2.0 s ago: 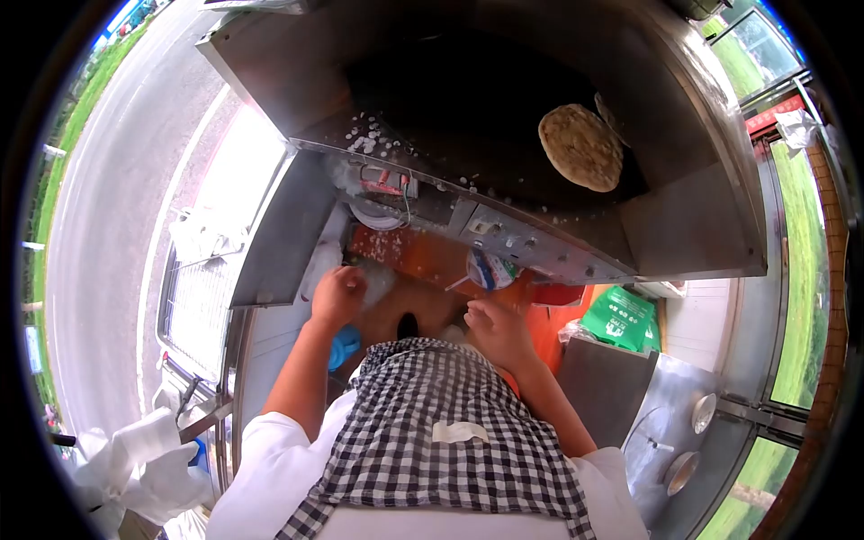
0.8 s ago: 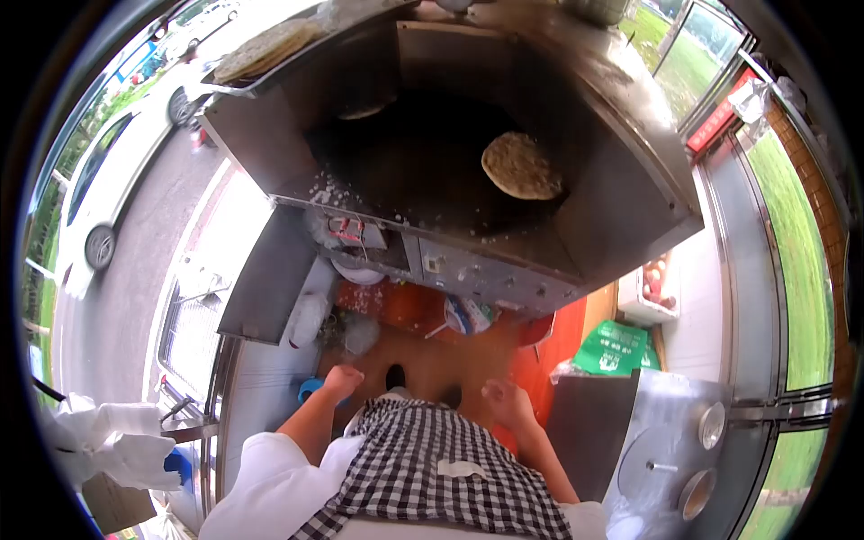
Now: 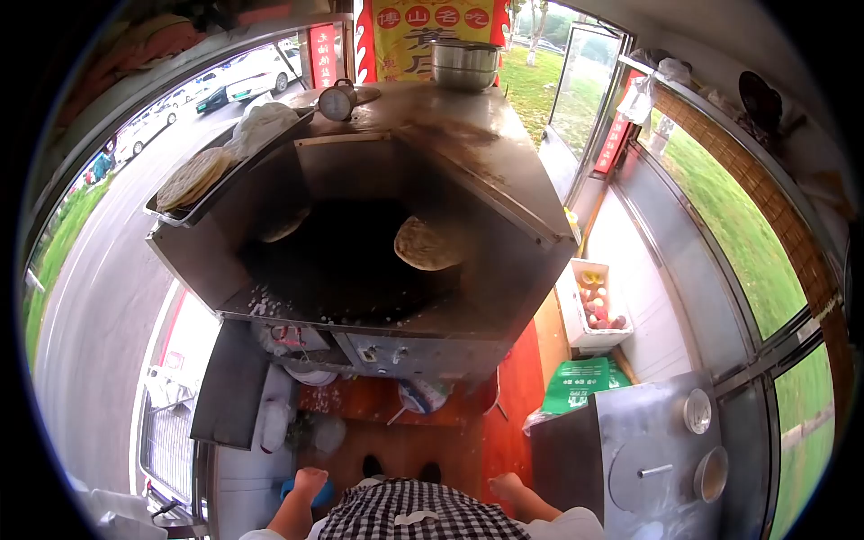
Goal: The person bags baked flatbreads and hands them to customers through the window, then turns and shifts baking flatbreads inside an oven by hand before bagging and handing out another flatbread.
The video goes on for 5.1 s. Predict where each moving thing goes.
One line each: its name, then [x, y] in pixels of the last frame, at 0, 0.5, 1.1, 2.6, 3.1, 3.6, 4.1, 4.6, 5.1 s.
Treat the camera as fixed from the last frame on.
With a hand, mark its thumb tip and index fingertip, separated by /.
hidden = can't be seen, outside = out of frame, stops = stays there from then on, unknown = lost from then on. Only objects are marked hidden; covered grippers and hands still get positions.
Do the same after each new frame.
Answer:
left hand: [326, 475]/[326, 479] [331, 500]/[329, 501] [311, 503]/[311, 508] outside outside outside outside outside outside
right hand: [492, 489]/[494, 491] [490, 477]/[491, 482] [475, 511]/[476, 508] [477, 491]/[477, 495] [451, 513]/[457, 515] outside/[430, 539] outside outside outside

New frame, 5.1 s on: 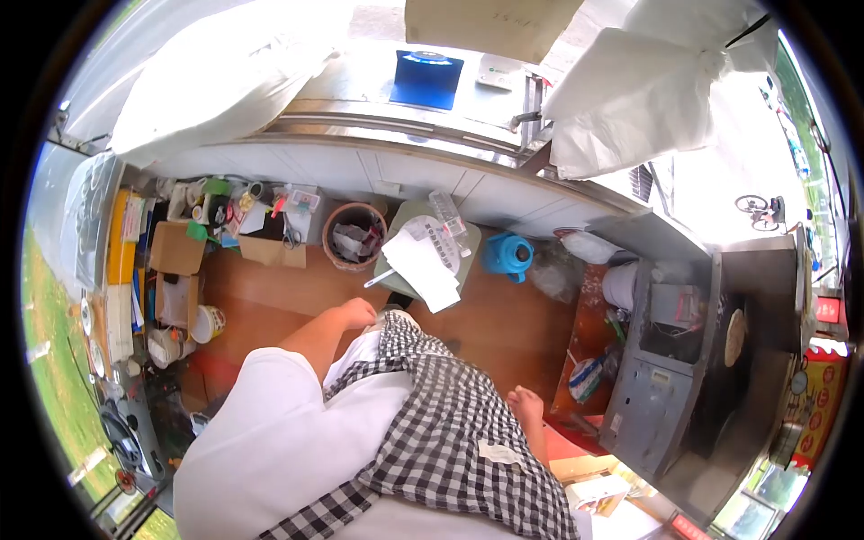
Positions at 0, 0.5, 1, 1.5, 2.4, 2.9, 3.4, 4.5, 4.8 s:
left hand: [374, 321]/[374, 319] [411, 234]/[402, 234] [493, 136]/[485, 120] [505, 109]/[498, 86] [476, 189]/[480, 177] [413, 252]/[410, 249] [441, 283]/[438, 281] [385, 284]/[381, 287] [351, 290]/[346, 293]
right hand: [517, 387]/[514, 392] [490, 402]/[485, 404] [467, 410]/[461, 409] [465, 411]/[461, 411] [476, 397]/[469, 398] [498, 400]/[492, 402] [488, 433]/[482, 434] [491, 424]/[487, 425] [475, 422]/[470, 424]

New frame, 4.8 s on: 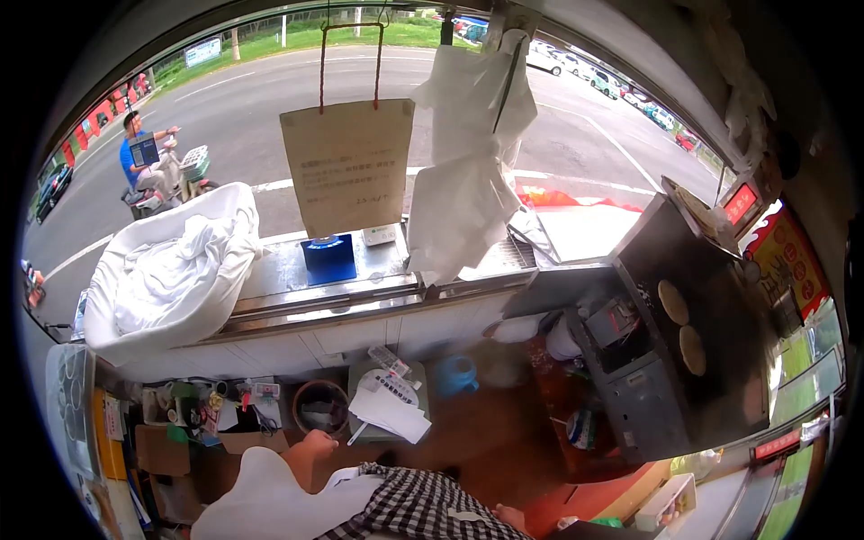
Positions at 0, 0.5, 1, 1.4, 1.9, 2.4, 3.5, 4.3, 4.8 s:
left hand: [337, 445]/[334, 449] [355, 447]/[352, 451] [414, 450]/[411, 450] [429, 456]/[426, 456] [441, 447]/[437, 448] [425, 445]/[420, 445] [473, 473]/[468, 472] [489, 485]/[485, 484] [466, 472]/[458, 470]
right hand: [496, 506]/[493, 510] [508, 511]/[505, 516] [531, 532]/[526, 536] [535, 534]/[528, 536] outside outside outside outside outside

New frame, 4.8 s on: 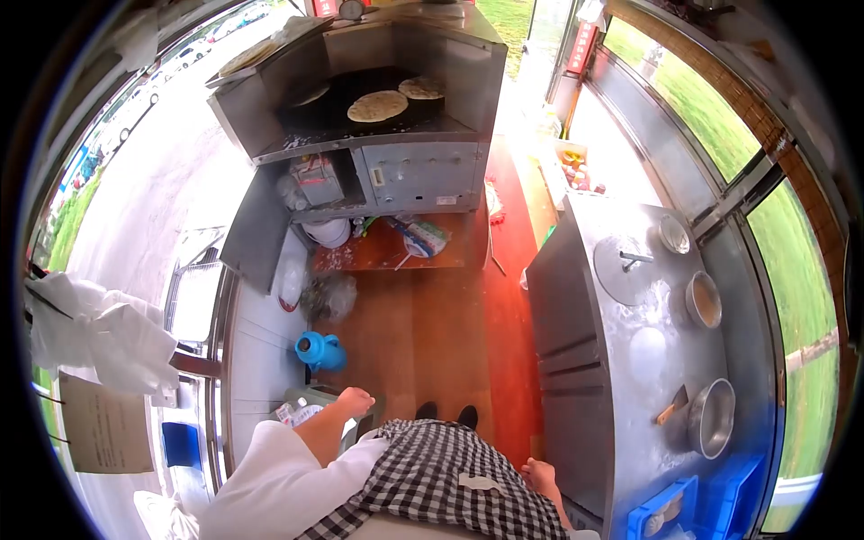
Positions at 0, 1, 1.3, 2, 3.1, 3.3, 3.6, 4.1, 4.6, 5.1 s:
round baked flatbread: [312, 94] [312, 94] [312, 94] [312, 94] [312, 94] [312, 94] [312, 94] [316, 100] [319, 110] [359, 86]
left hand: [374, 401]/[370, 407] [372, 386]/[369, 390] [360, 386]/[356, 392] [365, 337]/[364, 344] [330, 150]/[329, 147] [323, 122]/[321, 121] [327, 98]/[321, 94] [332, 91]/[320, 88] [335, 98]/[326, 98] [385, 97]/[389, 96]
right hand: [528, 460]/[524, 463] [520, 455]/[518, 459] [512, 446]/[510, 452] [524, 356]/[521, 361] [466, 261]/[463, 269] [457, 259]/[456, 264] [464, 245]/[464, 248] [474, 217]/[474, 223] [445, 219]/[444, 225] [448, 224]/[447, 230]

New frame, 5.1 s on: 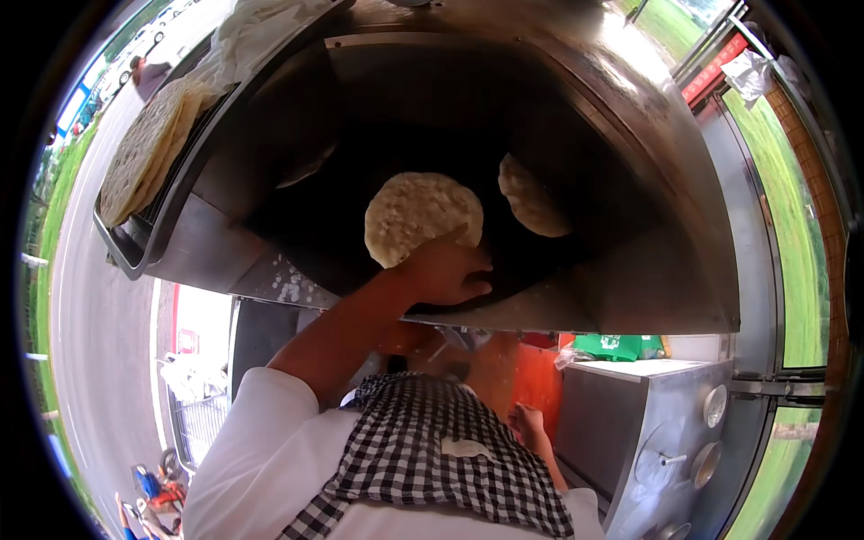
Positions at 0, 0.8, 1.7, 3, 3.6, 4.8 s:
round baked flatbread: [423, 220] [488, 243] [505, 240] [539, 211] stops
round baked flatbread with dark spots: [308, 166] [308, 166] [308, 166] [308, 166] [306, 204] [465, 256]
left hand: [483, 287]/[486, 264] [512, 270]/[527, 243] [469, 268]/[478, 245] [341, 244]/[331, 224] [353, 194]/[334, 181] [436, 279]/[455, 231]
right hand: [516, 404]/[512, 407] [525, 413]/[523, 418] [527, 410]/[525, 417] [527, 405]/[525, 410] [532, 416]/[529, 425] [524, 416]/[522, 422]

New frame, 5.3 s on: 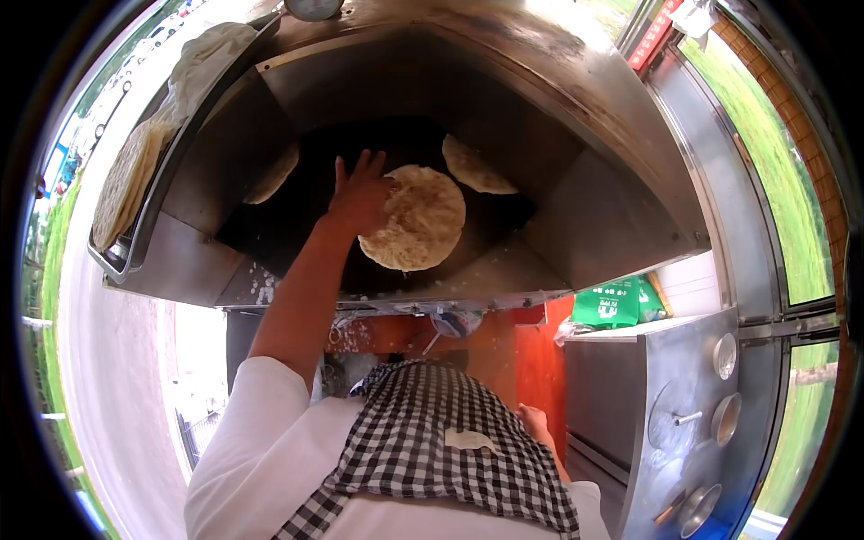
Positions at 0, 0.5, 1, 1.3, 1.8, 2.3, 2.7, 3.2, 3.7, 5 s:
round baked flatbread with dark spots: [412, 217] [433, 216] [446, 212] [444, 211] [423, 197] stops
round baked flatbread: [273, 175] [273, 175] [273, 175] [273, 175] [273, 175] [273, 175] [265, 201] [287, 204] [375, 248] [416, 229]
left hand: [380, 217]/[391, 183] [437, 228]/[443, 198] [426, 234]/[420, 212] [435, 234]/[432, 209] [358, 232]/[351, 232] [303, 220]/[292, 209] [296, 194]/[283, 186] [319, 198]/[313, 197] [351, 250]/[347, 228] [379, 249]/[368, 232]
right hand: [518, 404]/[517, 409] [525, 398]/[524, 399] [529, 395]/[527, 400] [532, 380]/[530, 385] [529, 384]/[529, 393] [528, 377]/[526, 387] [524, 382]/[525, 391] [519, 395]/[515, 404] [518, 384]/[516, 390] [525, 386]/[520, 390]

